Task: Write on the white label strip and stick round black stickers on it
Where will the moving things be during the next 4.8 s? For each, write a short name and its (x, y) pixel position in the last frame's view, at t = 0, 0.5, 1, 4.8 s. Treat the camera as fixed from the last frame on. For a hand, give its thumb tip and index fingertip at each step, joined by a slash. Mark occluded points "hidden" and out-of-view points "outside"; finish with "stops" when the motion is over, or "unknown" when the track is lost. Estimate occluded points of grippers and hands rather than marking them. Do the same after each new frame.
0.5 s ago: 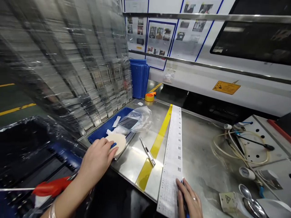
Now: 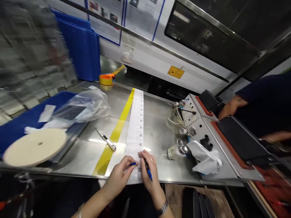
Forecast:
slim black and blue marker: (148, 169) (152, 161) (146, 158) (195, 148)
white label strip: (136, 133) (137, 132) (137, 132) (125, 132)
right hand: (143, 159)/(141, 152) (146, 155)/(139, 160) (138, 153)/(132, 158) (73, 95)/(84, 107)

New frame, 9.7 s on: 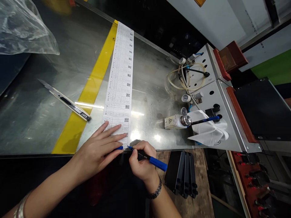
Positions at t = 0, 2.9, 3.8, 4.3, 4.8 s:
black marker with thick blue end cap: (148, 158) (137, 157) (153, 149) (146, 150) (145, 150)
white label strip: (120, 86) (113, 94) (119, 96) stops
right hand: (135, 150)/(134, 151) (131, 148)/(126, 141) (140, 139)/(138, 137) (134, 140)/(134, 142) (134, 140)/(133, 143)

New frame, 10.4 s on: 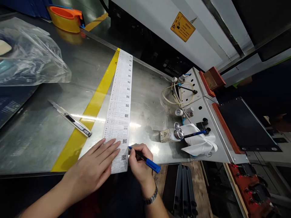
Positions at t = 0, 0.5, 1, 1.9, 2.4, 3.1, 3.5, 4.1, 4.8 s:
left hand: (110, 161)/(122, 149) (109, 162)/(122, 150) (111, 162)/(121, 150) (113, 164)/(122, 153) (115, 164)/(124, 148) (118, 166)/(125, 148) (117, 164)/(124, 151) (117, 165)/(125, 149) (112, 163)/(123, 155)

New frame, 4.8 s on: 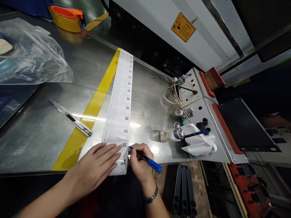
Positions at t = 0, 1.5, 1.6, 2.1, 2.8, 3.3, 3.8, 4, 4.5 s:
left hand: (112, 162)/(123, 155) (109, 162)/(121, 157) (113, 163)/(123, 148) (115, 165)/(123, 149) (109, 163)/(120, 158) (116, 163)/(124, 151) (113, 162)/(124, 150) (113, 162)/(124, 149) (116, 163)/(123, 146)

